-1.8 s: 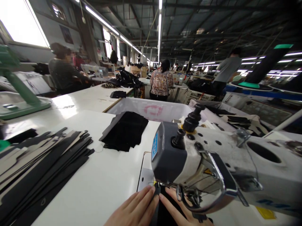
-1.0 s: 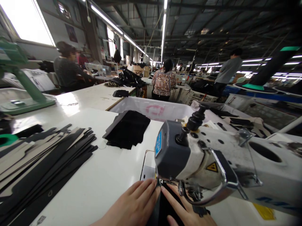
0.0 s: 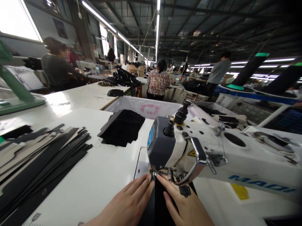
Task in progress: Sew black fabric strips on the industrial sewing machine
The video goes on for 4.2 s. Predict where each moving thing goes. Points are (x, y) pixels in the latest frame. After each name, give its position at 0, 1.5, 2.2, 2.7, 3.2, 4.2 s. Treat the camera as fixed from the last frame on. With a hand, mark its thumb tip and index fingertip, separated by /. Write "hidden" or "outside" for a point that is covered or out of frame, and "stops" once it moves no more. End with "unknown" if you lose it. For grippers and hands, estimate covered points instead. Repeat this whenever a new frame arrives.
dark grey fabric strip: (150, 207) hidden hidden (150, 183) (151, 177) (153, 176)
black fabric panel: (162, 207) hidden (168, 193) (166, 199) (162, 197) (159, 185)

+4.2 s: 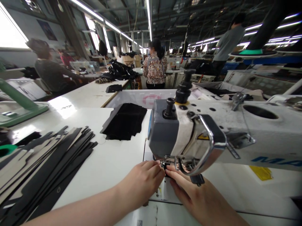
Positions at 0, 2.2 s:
dark grey fabric strip: (162, 166) (113, 139)
black fabric panel: (168, 174) (112, 167)
left hand: (162, 176)/(162, 181) (95, 147)/(101, 148)

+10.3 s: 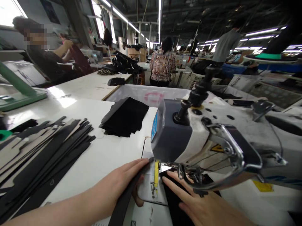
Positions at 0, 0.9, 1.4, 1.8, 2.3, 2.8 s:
dark grey fabric strip: (124, 202) (147, 206) (155, 200) (156, 198) (157, 190) (157, 191)
black fabric panel: (179, 208) (167, 203) (167, 198) (167, 196) (167, 190) hidden
left hand: (139, 183)/(150, 161) (139, 212)/(161, 180) (142, 203)/(164, 181) (141, 200)/(164, 177) (143, 192)/(161, 176) (149, 189)/(162, 174)
right hand: (184, 198)/(164, 179) (173, 199)/(166, 175) (172, 200)/(162, 173) (170, 203)/(163, 173) (175, 192)/(163, 173) unknown

